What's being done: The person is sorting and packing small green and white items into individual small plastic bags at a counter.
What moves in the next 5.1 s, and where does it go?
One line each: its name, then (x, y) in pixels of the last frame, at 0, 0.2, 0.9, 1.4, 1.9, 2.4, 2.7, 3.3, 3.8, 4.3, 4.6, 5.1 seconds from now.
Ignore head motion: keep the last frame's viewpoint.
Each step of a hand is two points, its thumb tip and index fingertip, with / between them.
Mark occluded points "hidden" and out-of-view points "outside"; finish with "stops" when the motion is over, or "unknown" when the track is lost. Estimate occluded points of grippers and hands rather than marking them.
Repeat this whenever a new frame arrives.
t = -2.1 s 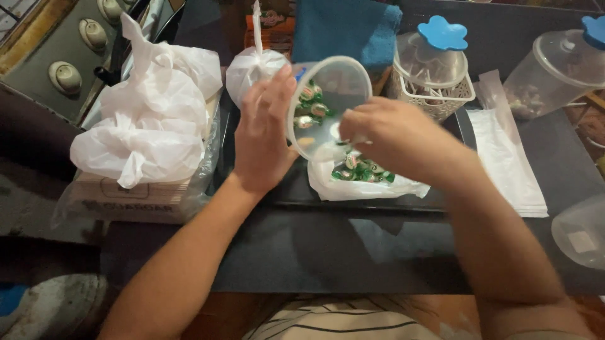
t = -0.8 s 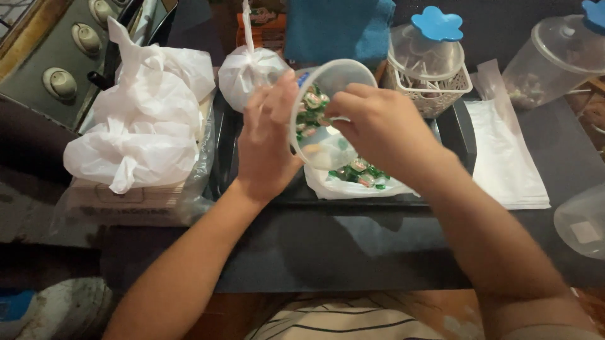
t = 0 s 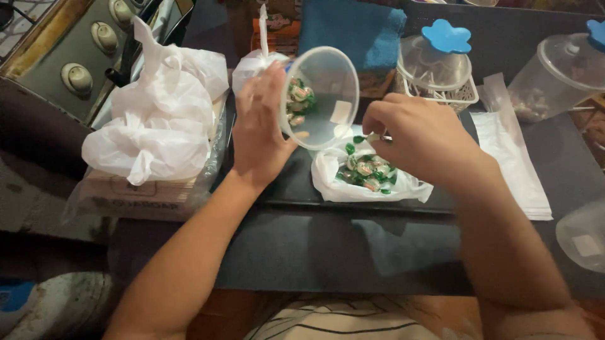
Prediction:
clear plastic tub: (319, 97) (328, 100) (352, 120) (323, 95) (364, 122) (321, 82) (349, 70) (385, 85) stops
small white plastic bag: (367, 174) (367, 174) (367, 174) (367, 174) (367, 174) (367, 174) (367, 174) (367, 174) (407, 168) (476, 129) (474, 147) (448, 125)
left hand: (306, 119)/(282, 71) (315, 128)/(290, 75) (335, 135)/(317, 90) (317, 126)/(276, 70) (344, 141)/(326, 97) (325, 135)/(267, 66) (354, 121)/(298, 52) (364, 127)/(339, 72) (337, 167)/(335, 163) (357, 94)/(340, 81) (393, 154)/(384, 134) (334, 117)/(298, 122)
right hand: (378, 145)/(379, 133) (363, 136)/(363, 126) (338, 129)/(335, 110) (365, 132)/(362, 129) (325, 132)/(329, 121) (399, 131)/(392, 121) (448, 102)/(443, 95) (450, 127)/(444, 111) (448, 174)/(431, 165) (541, 97)/(549, 111) (496, 87)/(509, 90) (517, 123)/(527, 118)

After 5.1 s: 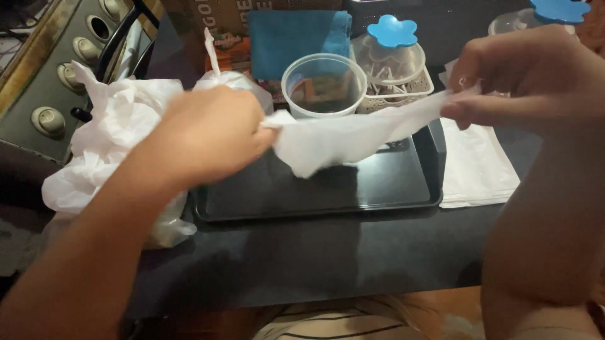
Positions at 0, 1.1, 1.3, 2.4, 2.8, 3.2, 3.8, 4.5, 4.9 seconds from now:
small white plastic bag: (333, 140) (323, 167) (320, 163) (312, 178) (227, 148) (237, 154) (207, 138) stops
small white plastic bag: hidden hidden hidden hidden hidden hidden (473, 149) (426, 111) (366, 169)
left hand: (273, 132)/(237, 143) (324, 118)/(317, 127) (323, 130)/(321, 139) (296, 155)/(307, 151) (216, 120)/(239, 127) (225, 136)/(225, 132) (289, 165)/(291, 142) (371, 137)/(364, 70) (341, 129)/(341, 131)
right hand: (444, 117)/(454, 111) (333, 114)/(325, 87) (331, 124)/(332, 110) (374, 138)/(356, 125) (374, 151)/(353, 132) (428, 107)/(419, 93) (480, 132)/(487, 131) (479, 113)/(493, 112) (409, 125)/(398, 47)

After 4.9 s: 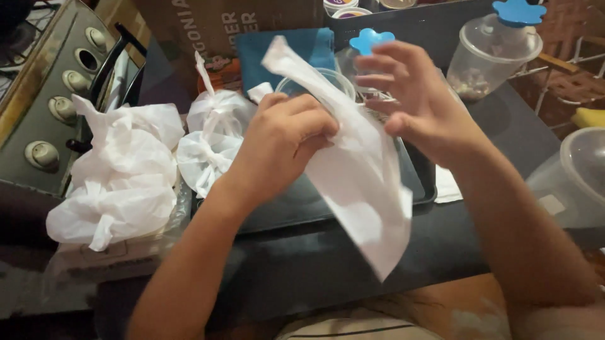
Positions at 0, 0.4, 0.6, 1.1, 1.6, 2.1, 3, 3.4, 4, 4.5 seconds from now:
small white plastic bag: (357, 170) (353, 177) (365, 195) (297, 181) (341, 122) (326, 168) (321, 177) (320, 178) (327, 178) (325, 179)
left hand: (331, 136)/(331, 137) (315, 125)/(305, 128) (321, 162)/(308, 157) (267, 76)/(255, 105) (259, 110)/(267, 96) (287, 184)/(293, 183) (309, 169)/(303, 172) (308, 186)/(294, 186) (315, 184)/(306, 184) (314, 193)/(304, 172)
right hand: (392, 126)/(374, 58) (365, 89)/(360, 109) (405, 44)/(388, 67) (369, 173)/(335, 167) (375, 122)/(362, 117) (362, 175)/(363, 180) (345, 199)/(346, 187) (352, 197)/(337, 171) (338, 187)/(335, 168) (344, 196)/(346, 178)

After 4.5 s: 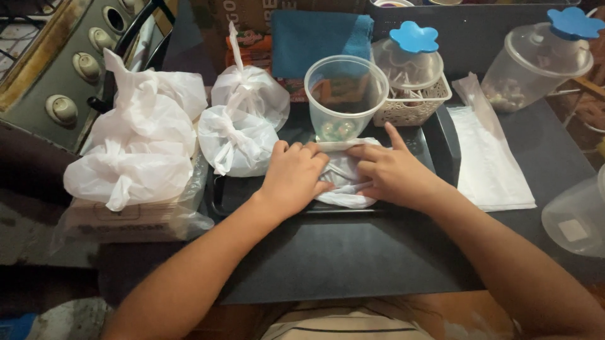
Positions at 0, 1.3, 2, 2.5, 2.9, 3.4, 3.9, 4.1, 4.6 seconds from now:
clear plastic tub: (345, 97) (345, 97) (298, 123) (308, 131) (287, 109) (304, 126) (285, 107) (292, 115) (306, 120)
green-wrapped candy: hidden hidden hidden hidden (347, 144) (347, 162) (346, 181) (346, 181) hidden
left hand: (331, 187)/(324, 164) (317, 149)/(309, 134) (298, 147)/(247, 99) (292, 139)/(259, 111) (284, 129)/(243, 87) (283, 128)/(260, 98) (291, 137)/(237, 84) (291, 136)/(246, 88) (296, 131)/(262, 91)
right hand: (361, 193)/(366, 176) (365, 121)/(364, 113) (354, 142)/(335, 137) (298, 148)/(291, 135) (362, 147)/(361, 142) (290, 135)/(294, 131) (357, 136)/(336, 129) (337, 124)/(329, 128) (308, 140)/(291, 124)

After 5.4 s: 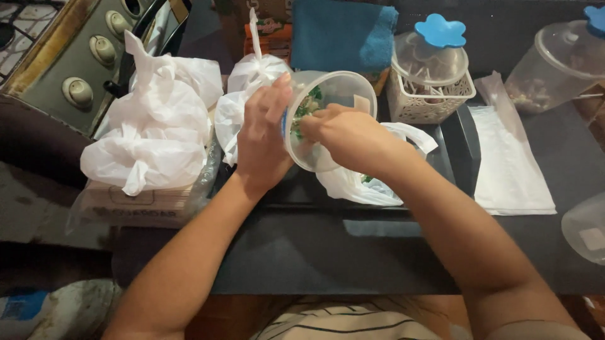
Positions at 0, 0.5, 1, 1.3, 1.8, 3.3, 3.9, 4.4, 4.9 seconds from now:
clear plastic tub: (330, 117) (314, 104) (326, 115) (315, 103) (338, 123) (305, 97) (331, 117) (328, 114) (305, 94)
left hand: (313, 129)/(289, 86) (307, 125)/(269, 76) (313, 127)/(288, 85) (302, 124)/(272, 74) (324, 137)/(298, 94) (303, 115)/(260, 68) (316, 122)/(291, 87) (310, 120)/(288, 83) (294, 120)/(258, 75)
right hand: (329, 139)/(317, 137) (364, 129)/(353, 119) (329, 131)/(326, 117) (384, 138)/(380, 128) (312, 145)/(304, 131) (375, 132)/(379, 122) (325, 136)/(311, 132) (330, 138)/(313, 137) (406, 112)/(382, 118)

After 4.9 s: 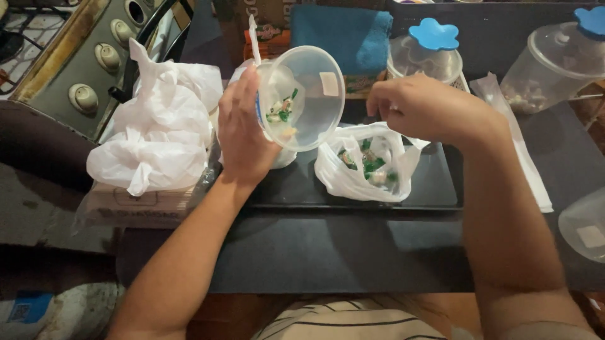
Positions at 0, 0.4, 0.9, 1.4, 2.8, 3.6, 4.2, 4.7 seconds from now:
clear plastic tub: (300, 98) (303, 102) (343, 134) (291, 90) (294, 67) (361, 87) stops
small white plastic bag: (367, 163) (367, 163) (367, 163) (367, 163) (367, 163) (370, 167) (379, 138) (390, 161)
left hand: (291, 123)/(253, 80) (300, 126)/(258, 82) (336, 147)/(307, 102) (288, 124)/(246, 74) (327, 122)/(267, 64) (338, 134)/(308, 92) (333, 123)/(346, 116) (338, 150)/(319, 145)
right hand: (398, 114)/(375, 120) (382, 113)/(374, 113) (326, 149)/(315, 133) (379, 132)/(385, 126) (385, 118)/(384, 101) (409, 162)/(418, 153) (474, 76)/(474, 86) (500, 100)/(500, 104)

